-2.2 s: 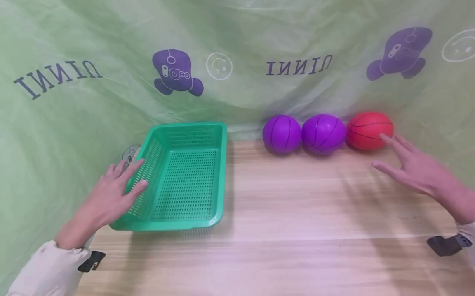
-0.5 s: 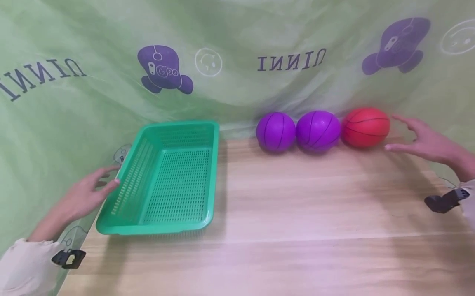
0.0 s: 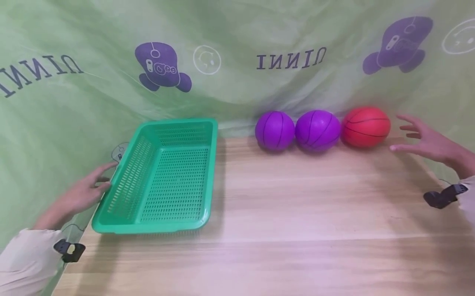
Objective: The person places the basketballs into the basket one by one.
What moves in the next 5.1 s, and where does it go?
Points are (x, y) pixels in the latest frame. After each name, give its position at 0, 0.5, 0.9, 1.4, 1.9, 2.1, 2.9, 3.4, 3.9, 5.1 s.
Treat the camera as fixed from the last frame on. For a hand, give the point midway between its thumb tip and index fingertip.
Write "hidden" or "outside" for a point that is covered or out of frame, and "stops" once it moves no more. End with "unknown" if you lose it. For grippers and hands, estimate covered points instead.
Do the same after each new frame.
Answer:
red basketball: (365, 127) (365, 127) (365, 127) (365, 127) (369, 124) (369, 124) (370, 132) (368, 136) (367, 136) (297, 139)
right hand: (396, 127) (398, 123) (387, 117) (373, 116) (378, 112) (378, 112) (379, 119) (376, 123) (377, 122) (303, 128)

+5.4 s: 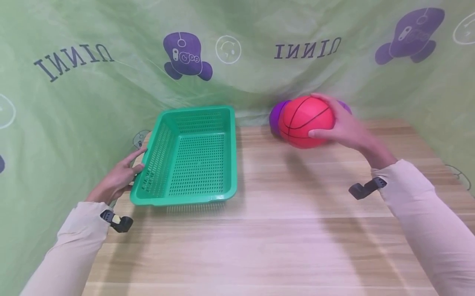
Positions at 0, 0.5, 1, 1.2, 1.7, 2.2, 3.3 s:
red basketball: (307, 123) (281, 126) (263, 134) (252, 136) (221, 147) (204, 168) (203, 174)
right hand: (311, 113) (285, 117) (266, 126) (254, 129) (223, 142) (202, 166) (200, 181)

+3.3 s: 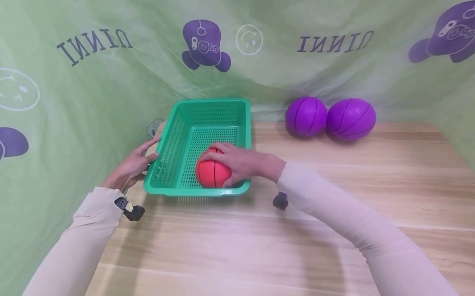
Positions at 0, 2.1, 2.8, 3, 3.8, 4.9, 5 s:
right hand: (212, 176) (288, 129) (332, 110) (345, 106) (393, 101) (388, 118) (384, 118)

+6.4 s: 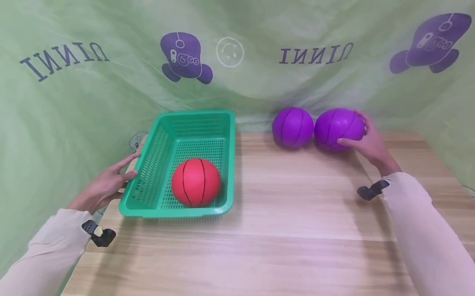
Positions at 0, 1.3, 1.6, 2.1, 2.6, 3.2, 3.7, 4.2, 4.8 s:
purple basketball: (339, 130) (337, 142) (332, 144) (311, 136) (292, 131) (259, 123) (234, 118) (215, 116) (205, 123)
right hand: (350, 123) (349, 137) (342, 138) (320, 130) (301, 124) (265, 118) (239, 113) (218, 113) (204, 121)

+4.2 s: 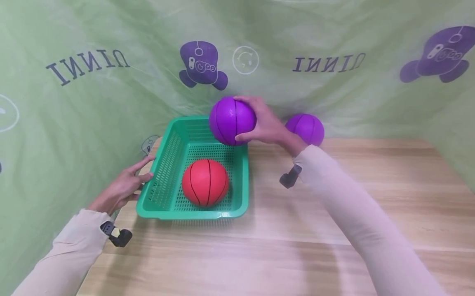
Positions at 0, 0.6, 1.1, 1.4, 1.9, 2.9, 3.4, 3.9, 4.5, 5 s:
purple basketball: (233, 121) (221, 127) (220, 135) (219, 136) (218, 142) stops
right hand: (234, 118) (219, 126) (214, 135) (214, 138) (212, 143) (226, 135) (247, 127) (272, 125) (300, 125) (315, 122)

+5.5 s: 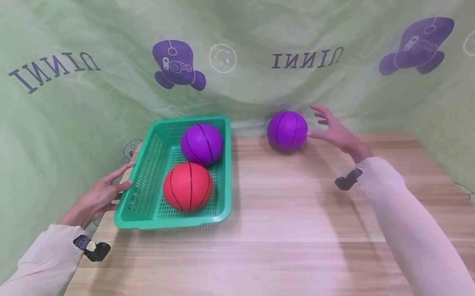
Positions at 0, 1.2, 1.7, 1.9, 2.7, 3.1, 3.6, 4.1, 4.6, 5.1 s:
purple basketball: (287, 132) (284, 131) (281, 132) (276, 130) (234, 115) (208, 117) (165, 136) (154, 145) (156, 148) (154, 152)
right hand: (312, 119) (291, 123) (287, 121) (282, 119) (240, 104) (212, 105) (164, 126) (151, 138) (150, 141) (149, 147)

